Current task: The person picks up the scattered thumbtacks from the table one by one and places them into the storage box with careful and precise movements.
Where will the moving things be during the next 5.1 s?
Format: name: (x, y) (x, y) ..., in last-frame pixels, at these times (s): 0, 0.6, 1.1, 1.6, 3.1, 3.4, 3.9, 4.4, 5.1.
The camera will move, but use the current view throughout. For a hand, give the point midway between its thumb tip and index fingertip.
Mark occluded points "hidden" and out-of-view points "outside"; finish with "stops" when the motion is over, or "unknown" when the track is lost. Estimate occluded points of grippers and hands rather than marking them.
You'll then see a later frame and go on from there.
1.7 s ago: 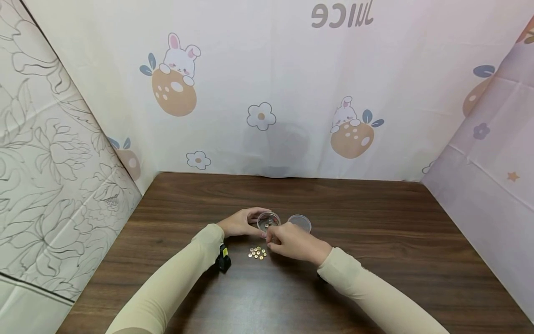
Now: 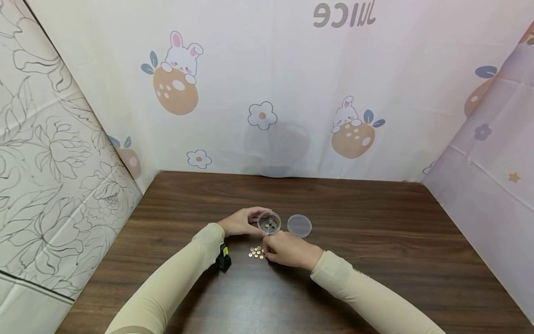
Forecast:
gold thumbtack: (265, 253) (269, 247) (272, 228) (271, 224) hidden hidden hidden hidden hidden
gold thumbtack: (264, 250) (264, 250) (264, 250) (264, 250) (264, 250) (264, 250) (264, 250) (265, 252) (270, 236)
right hand: (275, 256) (276, 249) (280, 228) (280, 226) (276, 247) (273, 252) (274, 255) (275, 253) (278, 239)

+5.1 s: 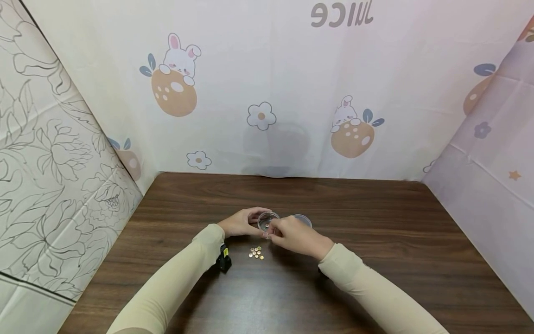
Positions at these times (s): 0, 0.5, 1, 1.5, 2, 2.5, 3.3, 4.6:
gold thumbtack: (270, 236) (272, 226) (272, 225) hidden hidden hidden hidden hidden
right hand: (277, 239) (281, 228) (281, 225) (280, 225) (280, 232) unknown

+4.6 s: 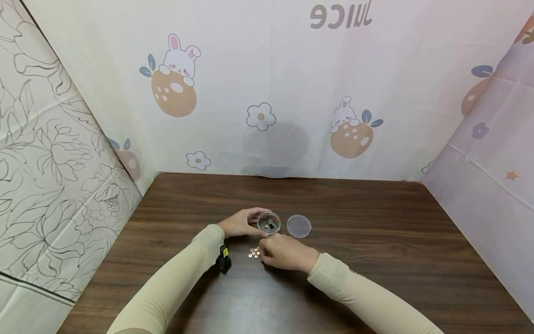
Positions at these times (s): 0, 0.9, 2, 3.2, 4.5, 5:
gold thumbtack: (262, 258) (271, 233) (270, 224) hidden hidden hidden
right hand: (271, 260) (278, 237) (278, 225) (271, 247) stops

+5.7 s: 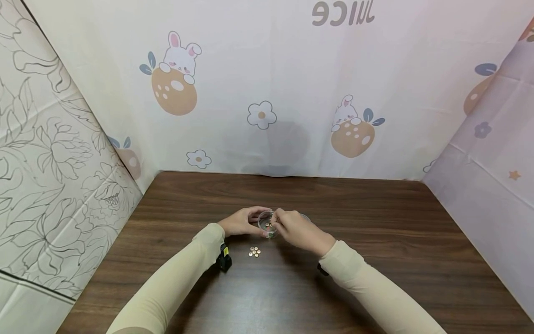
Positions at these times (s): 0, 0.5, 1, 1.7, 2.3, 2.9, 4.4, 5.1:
gold thumbtack: (259, 251) (259, 251) (259, 251) (259, 251) (259, 251) (258, 252) (270, 228) (272, 224)
right hand: (280, 226) (282, 223) (280, 224) (277, 238) (268, 252) (266, 255) (278, 230) (281, 226)

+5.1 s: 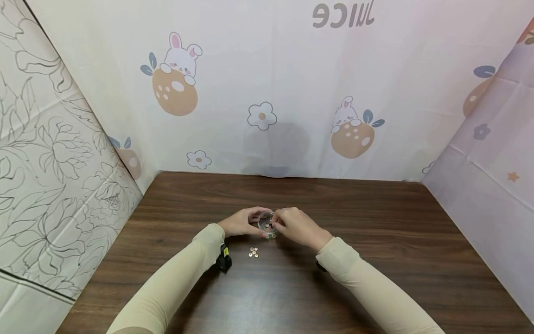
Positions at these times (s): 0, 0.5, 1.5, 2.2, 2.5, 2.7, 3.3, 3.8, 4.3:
gold thumbtack: (256, 255) (256, 255) (256, 255) (256, 255) (257, 256) (257, 256) (261, 247) (266, 229) (271, 223)
right hand: (281, 226) (280, 225) (267, 252) (266, 258) (267, 258) (267, 259) (269, 249) (274, 231) (280, 224)

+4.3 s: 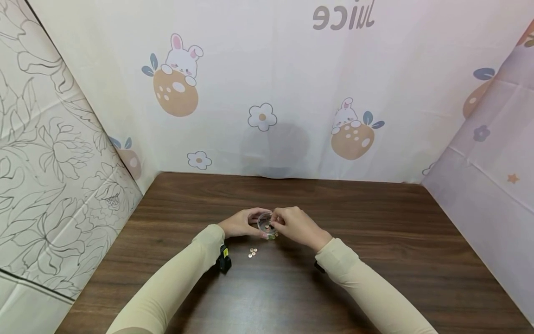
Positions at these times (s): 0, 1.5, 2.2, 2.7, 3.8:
gold thumbtack: (255, 250) (255, 250) (255, 250) (258, 253) (264, 239)
right hand: (280, 225) (267, 250) (265, 255) (267, 256) (271, 242)

